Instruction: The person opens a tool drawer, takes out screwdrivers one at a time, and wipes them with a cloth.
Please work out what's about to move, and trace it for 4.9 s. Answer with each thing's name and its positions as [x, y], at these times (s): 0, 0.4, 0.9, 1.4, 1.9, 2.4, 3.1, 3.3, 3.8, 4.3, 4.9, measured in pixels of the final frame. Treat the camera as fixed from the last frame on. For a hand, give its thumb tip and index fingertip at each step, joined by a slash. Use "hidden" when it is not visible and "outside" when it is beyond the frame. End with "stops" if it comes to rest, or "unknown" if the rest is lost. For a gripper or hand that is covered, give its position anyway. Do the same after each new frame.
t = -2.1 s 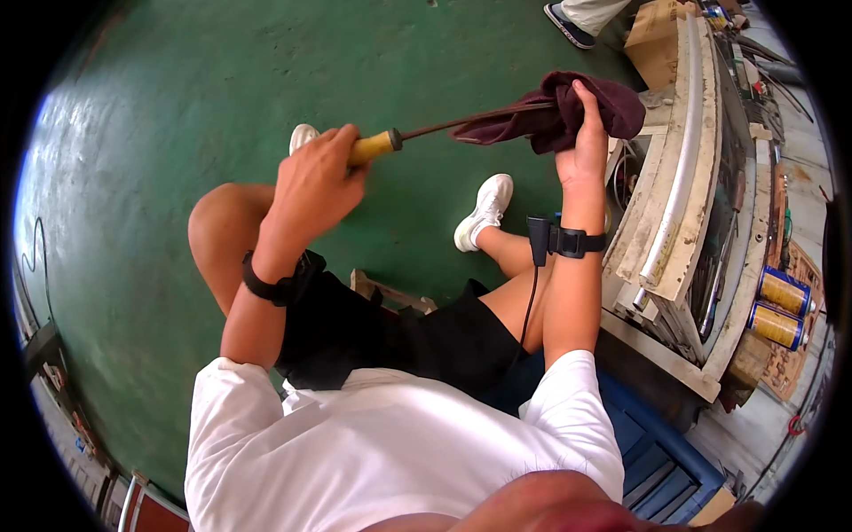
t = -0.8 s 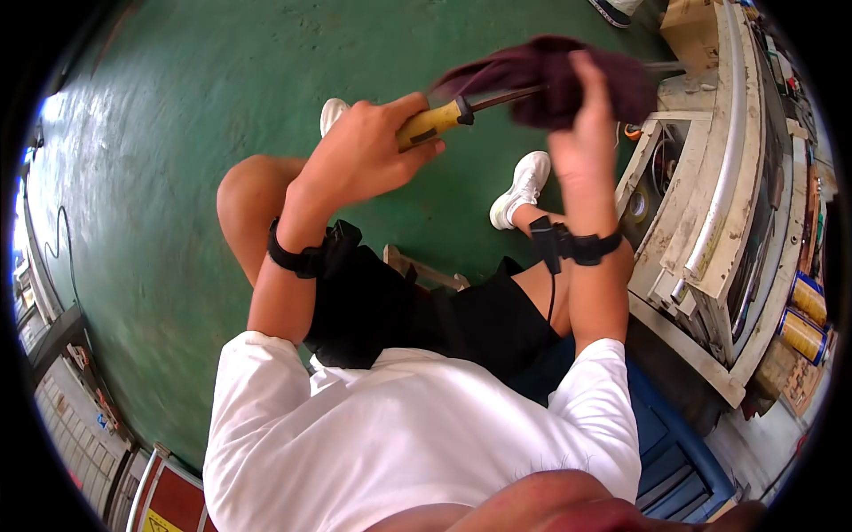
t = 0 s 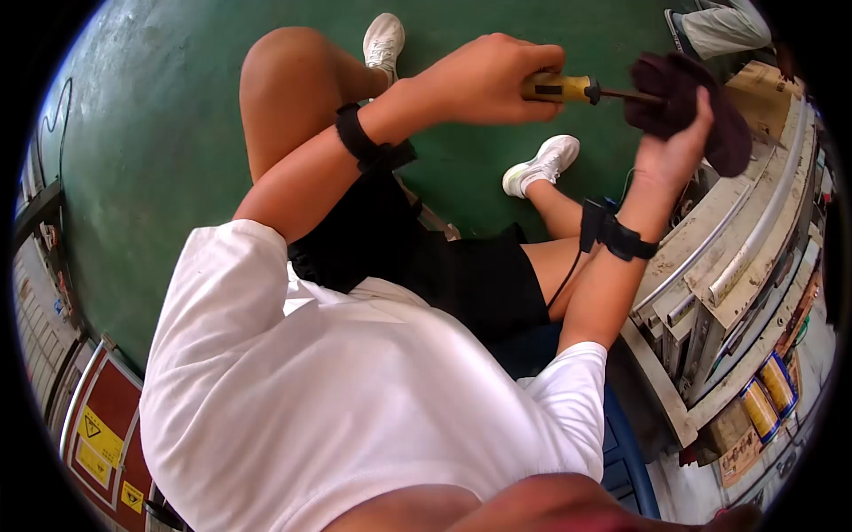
long yellow-handled screwdriver: [612, 93] [563, 57] [539, 77] [605, 69] [559, 58] [539, 54] [536, 31] [534, 37] [532, 73] [606, 58] [607, 32]
maroon cloth: [684, 106] [618, 73] [616, 71] [660, 76] [651, 73] [693, 101] [674, 105] [718, 139] [714, 146] [556, 79] [559, 65]
left hand: [552, 111]/[545, 77] [538, 74]/[537, 43] [561, 61]/[558, 87] [580, 82]/[577, 111] [551, 84]/[532, 69] [495, 62]/[482, 49] [480, 29]/[458, 19] [482, 36]/[449, 27] [482, 91]/[439, 83] [489, 77]/[470, 69] [528, 94]/[516, 92]
right hand: [700, 93]/[679, 65] [608, 64]/[604, 49] [585, 68]/[587, 52] [636, 75]/[653, 59] [659, 76]/[644, 38] [701, 101]/[694, 79] [698, 110]/[707, 94] [752, 156]/[739, 110] [748, 161]/[731, 121] [539, 86]/[558, 55] [539, 77]/[551, 53]

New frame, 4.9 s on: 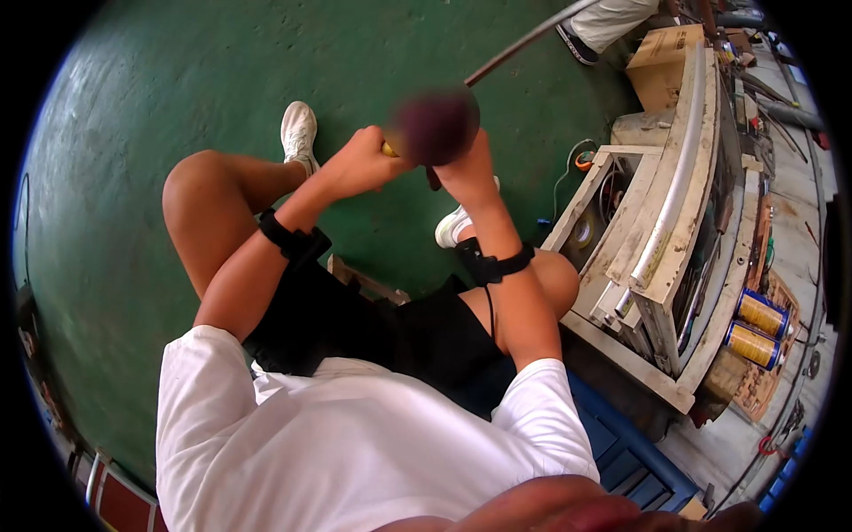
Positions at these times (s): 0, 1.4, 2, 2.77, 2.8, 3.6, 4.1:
long yellow-handled screwdriver: [477, 76] [322, 50] [401, 89] [424, 83] [429, 87] [423, 101] [420, 101]
maroon cloth: [437, 126] [448, 133] [507, 114] [472, 115] [497, 121] [521, 124] [458, 97]
left hand: [418, 160]/[409, 160] [423, 124]/[387, 100] [398, 85]/[332, 74] [420, 84]/[358, 86] [421, 86]/[359, 88] [411, 102]/[364, 101] [413, 99]/[361, 96]
right hand: [421, 143]/[428, 117] [455, 139]/[465, 115] [509, 122]/[515, 85] [506, 127]/[496, 97] [521, 126]/[512, 99] [538, 135]/[536, 116] [473, 116]/[477, 83]

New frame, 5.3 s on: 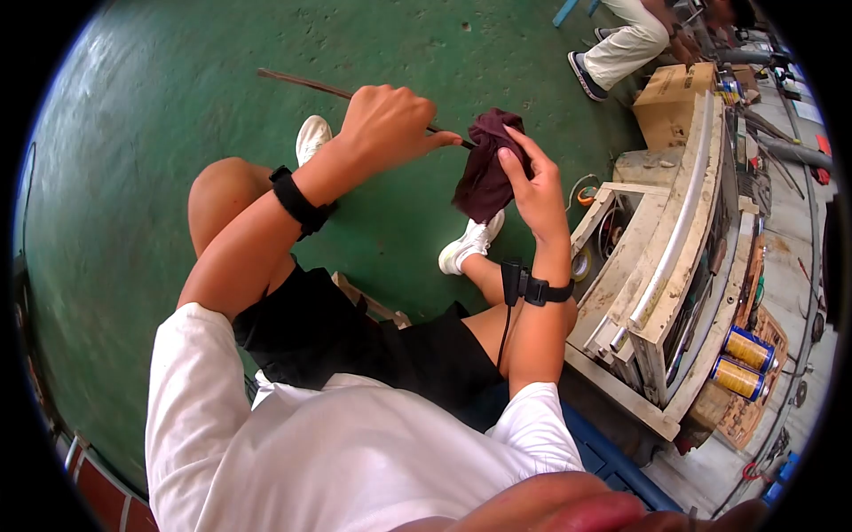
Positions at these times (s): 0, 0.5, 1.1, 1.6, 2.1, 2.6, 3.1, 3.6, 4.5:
long yellow-handled screwdriver: [439, 130] [470, 88] [452, 132] [428, 134] [455, 120] [490, 138] [476, 126] [478, 109] [458, 129]
maroon cloth: [489, 162] [531, 124] [502, 168] [485, 201] [548, 206] [593, 155] [555, 144] [564, 171] [522, 156]
left hand: [455, 143]/[403, 127] [459, 93]/[400, 95] [461, 151]/[411, 123] [416, 139]/[377, 114] [435, 123]/[387, 106] [483, 144]/[433, 140] [460, 133]/[406, 127] [458, 119]/[411, 102] [442, 127]/[395, 111]
right hand: [506, 149]/[507, 130] [517, 161]/[542, 132] [489, 184]/[514, 148] [488, 221]/[489, 184] [578, 198]/[544, 154] [590, 163]/[580, 128] [551, 152]/[565, 140] [597, 155]/[594, 138] [504, 173]/[532, 143]

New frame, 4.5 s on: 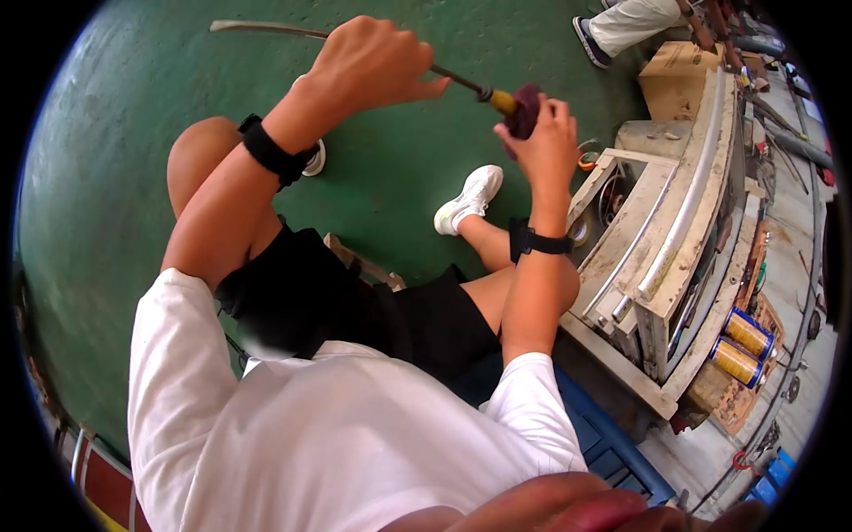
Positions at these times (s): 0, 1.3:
long yellow-handled screwdriver: [455, 78] [437, 68]
maroon cloth: [524, 112] [577, 129]
left hand: [438, 76]/[387, 59] [422, 74]/[375, 73]
right hand: [505, 128]/[535, 98] [580, 99]/[604, 105]

